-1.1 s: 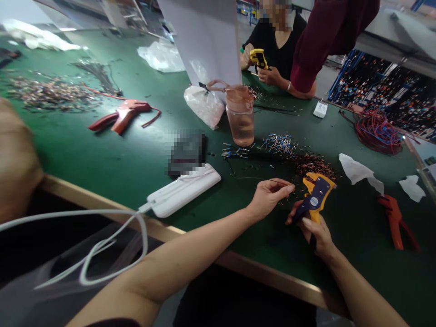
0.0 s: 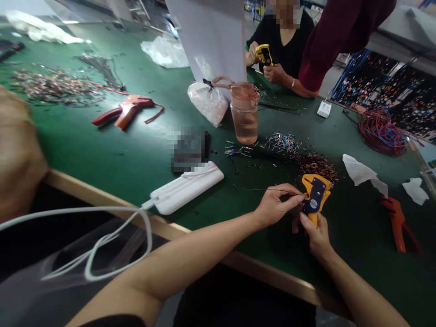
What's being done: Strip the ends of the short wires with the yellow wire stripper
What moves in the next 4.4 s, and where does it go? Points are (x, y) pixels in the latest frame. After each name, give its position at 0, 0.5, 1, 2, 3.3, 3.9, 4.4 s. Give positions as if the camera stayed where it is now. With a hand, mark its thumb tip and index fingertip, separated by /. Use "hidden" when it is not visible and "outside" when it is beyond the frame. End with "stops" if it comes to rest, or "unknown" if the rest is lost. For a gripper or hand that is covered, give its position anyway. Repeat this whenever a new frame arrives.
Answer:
short thin dark wire: (281, 192) (285, 182) (282, 179) (282, 177) (280, 173) (282, 177) (284, 176)
left hand: (304, 198)/(303, 200) (299, 182)/(294, 186) (296, 178)/(292, 184) (294, 176)/(290, 182) (291, 172)/(288, 179) (294, 175)/(290, 184) (295, 175)/(289, 185)
right hand: (299, 213)/(299, 220) (307, 218)/(299, 210) (306, 227)/(295, 217) (305, 226)/(297, 221) (309, 226)/(297, 213) (307, 230)/(292, 218) (305, 229)/(293, 225)

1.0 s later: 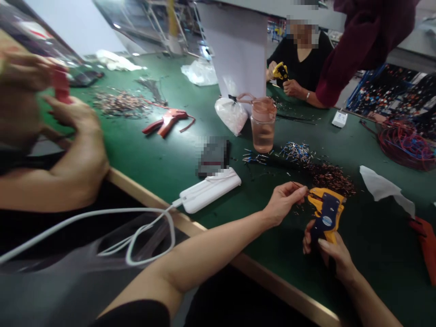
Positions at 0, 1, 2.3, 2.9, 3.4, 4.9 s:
right hand: (320, 240)/(308, 229) (319, 239)/(311, 233) (324, 240)/(311, 225) (322, 244)/(305, 229) (320, 243)/(306, 236) (311, 227)/(309, 218)

